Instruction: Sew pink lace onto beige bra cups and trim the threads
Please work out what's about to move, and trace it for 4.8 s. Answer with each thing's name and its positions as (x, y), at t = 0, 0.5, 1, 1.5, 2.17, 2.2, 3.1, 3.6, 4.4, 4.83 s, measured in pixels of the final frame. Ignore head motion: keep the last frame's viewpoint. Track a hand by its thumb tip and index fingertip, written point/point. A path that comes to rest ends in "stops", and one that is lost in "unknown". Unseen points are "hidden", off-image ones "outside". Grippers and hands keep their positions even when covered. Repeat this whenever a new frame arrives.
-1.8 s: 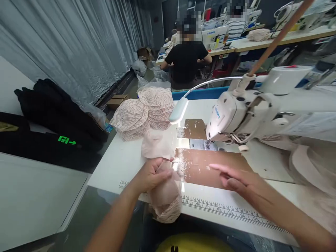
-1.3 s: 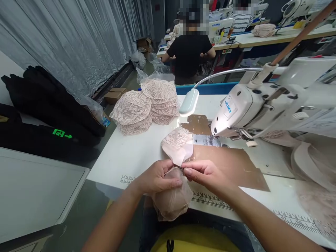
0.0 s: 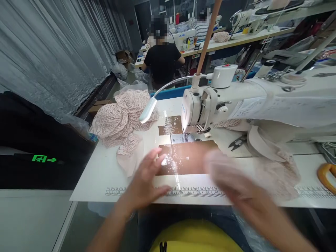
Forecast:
beige bra cup with pink lace: hidden (187, 185) (189, 196) (181, 189) (179, 189) (179, 188) (191, 173) (181, 193) (182, 195) (186, 193)
left hand: (165, 184)/(165, 158) (168, 187)/(174, 193) (176, 183)/(177, 192) (173, 170)/(170, 183) (171, 167)/(165, 182) (170, 166)/(166, 182) (171, 204)/(165, 216) (178, 193)/(179, 189) (177, 182)/(177, 189) (181, 186)/(179, 184)

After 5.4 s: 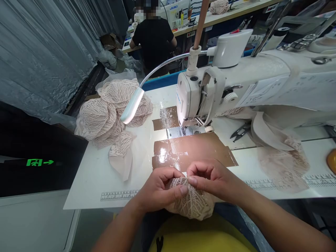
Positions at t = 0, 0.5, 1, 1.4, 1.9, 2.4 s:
beige bra cup with pink lace: (191, 199) (152, 151) (168, 141) (170, 142) (169, 137) (168, 136)
left hand: (187, 190)/(184, 188) (147, 145)/(145, 151) (187, 151)/(184, 155) (184, 146)/(188, 144) (182, 138)/(186, 136) (181, 137)/(186, 134)
right hand: (187, 179)/(193, 185) (206, 152)/(203, 154) (193, 145)/(190, 150) (195, 146)/(189, 148) (199, 140)/(186, 138) (195, 140)/(187, 139)

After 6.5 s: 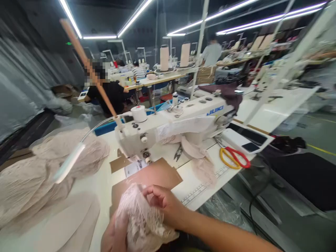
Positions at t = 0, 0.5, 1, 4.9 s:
beige bra cup with pink lace: (141, 218) (136, 216) (139, 220) (134, 227)
left hand: (128, 206)/(132, 199) (122, 216)/(130, 225) (120, 227)/(130, 234) (108, 213)/(116, 212)
right hand: (146, 208)/(143, 196) (142, 221)/(138, 194) (145, 198)/(139, 197) (155, 215)/(164, 216)

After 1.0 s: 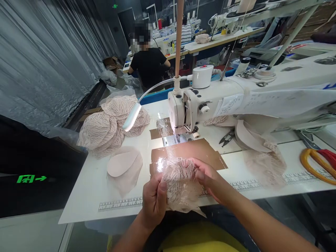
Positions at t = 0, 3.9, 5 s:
beige bra cup with pink lace: (181, 185) (178, 188) (186, 199)
left hand: (163, 183)/(170, 191) (154, 169)/(158, 170) (182, 179)/(184, 184)
right hand: (192, 169)/(180, 166) (207, 188)/(212, 192) (185, 173)/(191, 183)

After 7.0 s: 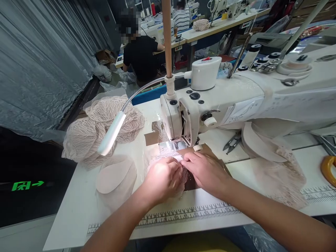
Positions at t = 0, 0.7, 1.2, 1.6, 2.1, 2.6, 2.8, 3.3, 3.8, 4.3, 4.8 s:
beige bra cup with pink lace: (167, 172) (161, 155) (160, 153) (158, 153) (170, 190) (172, 189) (172, 190) (174, 188) (176, 189) (169, 180) (161, 172)
left hand: (183, 169)/(183, 173) (174, 157)/(179, 150) (170, 154)/(176, 146) (165, 153)/(169, 143) (162, 164)/(166, 153) (168, 168)/(154, 161) (158, 168)/(154, 161) (172, 173)/(172, 162) (178, 173)/(178, 157) (171, 168)/(178, 152) (166, 167)/(178, 160)
right hand: (192, 166)/(185, 169) (192, 160)/(178, 154) (191, 159)/(178, 156) (190, 159)/(177, 156) (183, 174)/(177, 172) (183, 170)/(180, 171) (184, 170)/(183, 172) (184, 171)/(191, 176) (189, 164)/(183, 161) (186, 162)/(183, 161) (189, 159)/(188, 166)

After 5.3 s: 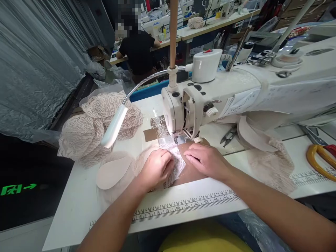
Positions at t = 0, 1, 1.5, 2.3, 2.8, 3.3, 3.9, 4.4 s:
beige bra cup with pink lace: (160, 164) (159, 166) (161, 165) (159, 165) (159, 165) (159, 164) (157, 155) (155, 146)
left hand: (175, 163)/(173, 165) (169, 163)/(172, 165) (177, 172)/(183, 167) (174, 170)/(183, 164) (172, 162)/(178, 154) (169, 161)/(178, 150) (166, 153)/(175, 143) (169, 153)/(177, 147)
right hand: (189, 154)/(185, 159) (192, 167)/(184, 167) (196, 174)/(186, 172) (197, 170)/(185, 167) (195, 167)/(186, 167) (193, 164)/(185, 164) (190, 157)/(184, 158) (187, 151)/(178, 148)

